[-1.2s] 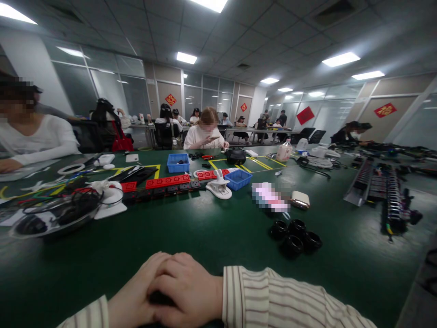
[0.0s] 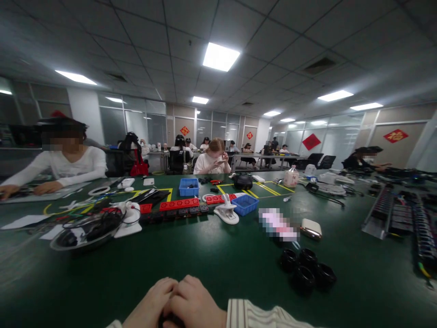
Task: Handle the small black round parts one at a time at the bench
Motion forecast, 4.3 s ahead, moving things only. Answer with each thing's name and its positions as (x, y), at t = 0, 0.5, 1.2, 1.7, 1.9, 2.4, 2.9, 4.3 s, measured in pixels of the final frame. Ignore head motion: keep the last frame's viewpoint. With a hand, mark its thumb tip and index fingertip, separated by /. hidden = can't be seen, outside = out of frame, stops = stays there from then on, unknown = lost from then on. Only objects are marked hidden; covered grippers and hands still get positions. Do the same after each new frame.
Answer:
small black round part: (172, 321) (175, 313) (169, 322) (172, 315) (168, 327) (172, 315) outside (169, 319)
left hand: (172, 327)/(183, 310) (178, 325)/(188, 296) outside/(188, 299) (170, 326)/(185, 303) outside/(191, 301) (171, 324)/(183, 300) outside/(189, 296) outside/(179, 310)
right hand: outside/(168, 314) outside/(169, 300) outside/(159, 313) (168, 326)/(166, 302) outside/(158, 325) outside/(168, 300) outside/(159, 326) outside/(169, 314)

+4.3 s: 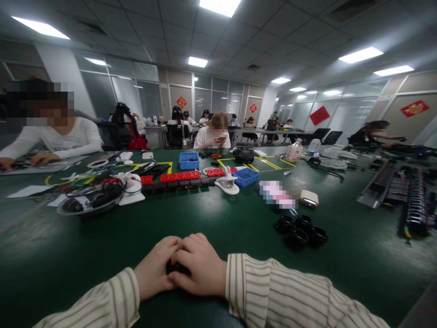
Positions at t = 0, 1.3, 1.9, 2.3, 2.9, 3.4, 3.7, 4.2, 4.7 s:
small black round part: (176, 268) (176, 278) (178, 271) (178, 275) (179, 267) (180, 266) (181, 265) (182, 274) (180, 267)
left hand: (181, 276)/(185, 262) (180, 286)/(193, 264) (178, 282)/(189, 264) (182, 286)/(195, 258) (181, 276)/(187, 262) (185, 288)/(192, 250) (184, 279)/(188, 257) (181, 282)/(190, 265) (182, 277)/(188, 259)
right hand: (169, 281)/(175, 264) (181, 288)/(168, 279) (171, 283)/(175, 266) (174, 287)/(169, 272) (171, 280)/(174, 263) (172, 280)/(174, 255) (171, 276)/(178, 260) (179, 285)/(172, 277) (172, 278)/(177, 261)

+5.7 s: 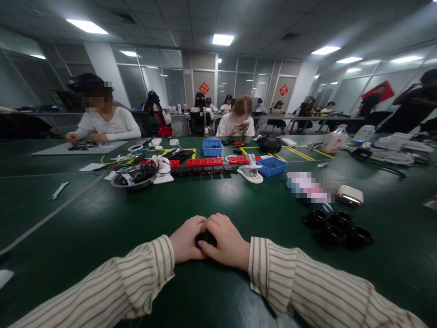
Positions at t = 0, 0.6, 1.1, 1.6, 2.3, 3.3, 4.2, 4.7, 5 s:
left hand: (206, 251)/(213, 235) (208, 250)/(214, 232) (205, 249)/(214, 236) (206, 249)/(213, 232) (206, 248)/(213, 232) (204, 250)/(211, 238) (203, 253)/(212, 239) (207, 258)/(218, 234) (210, 266)/(213, 232)
right hand: (202, 244)/(205, 236) (200, 245)/(205, 233) (207, 248)/(199, 240) (205, 244)/(201, 234) (201, 244)/(203, 229) (203, 246)/(201, 237) (199, 249)/(202, 238) (205, 255)/(199, 247) (199, 245)/(207, 236)

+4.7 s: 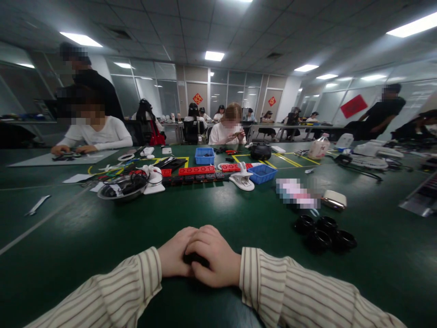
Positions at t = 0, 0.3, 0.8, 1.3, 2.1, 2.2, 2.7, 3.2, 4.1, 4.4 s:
left hand: (198, 271)/(209, 245) (201, 280)/(204, 242) (193, 270)/(205, 253) (200, 275)/(206, 244) (200, 276)/(209, 244) (201, 276)/(206, 245) (192, 266)/(204, 251) (197, 272)/(207, 242) (192, 268)/(206, 250) (196, 271)/(207, 246)
right hand: (194, 268)/(188, 260) (189, 258)/(197, 247) (195, 267)/(190, 270) (188, 260)/(197, 249) (189, 266)/(191, 252) (188, 263)/(195, 250) (191, 262)/(190, 258) (194, 259)/(191, 248) (197, 270)/(186, 265) (189, 272)/(185, 257)

